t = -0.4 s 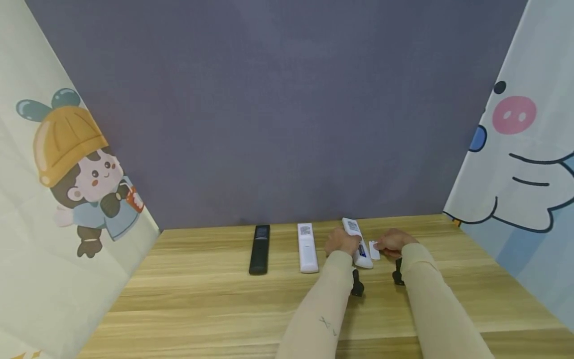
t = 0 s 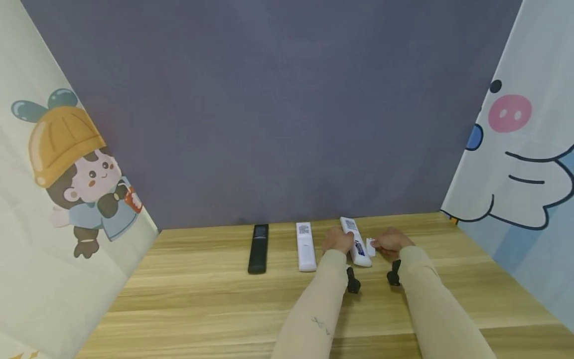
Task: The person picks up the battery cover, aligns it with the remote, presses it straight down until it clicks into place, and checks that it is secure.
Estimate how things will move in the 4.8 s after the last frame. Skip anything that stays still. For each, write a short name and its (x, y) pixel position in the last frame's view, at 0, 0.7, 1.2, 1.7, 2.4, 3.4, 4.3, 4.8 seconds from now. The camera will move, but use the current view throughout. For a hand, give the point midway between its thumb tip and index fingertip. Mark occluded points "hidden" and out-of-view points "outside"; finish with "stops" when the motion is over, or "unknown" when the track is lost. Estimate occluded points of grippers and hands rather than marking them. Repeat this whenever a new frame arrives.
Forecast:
white battery cover: (370, 247) (376, 243) (379, 242) (378, 242) (375, 242) (363, 241) (359, 246) (358, 248)
right hand: (380, 249) (381, 243) (385, 240) (383, 241) (379, 239) (371, 233) (365, 239) (364, 240)

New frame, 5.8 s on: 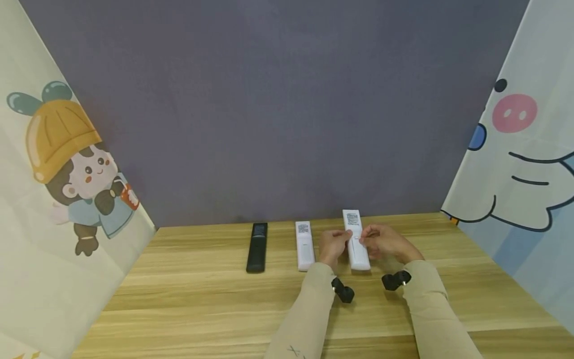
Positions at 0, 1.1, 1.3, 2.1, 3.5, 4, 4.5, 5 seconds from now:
left hand: (354, 233) (356, 239) (357, 239) (357, 241) (358, 247) (367, 256) stops

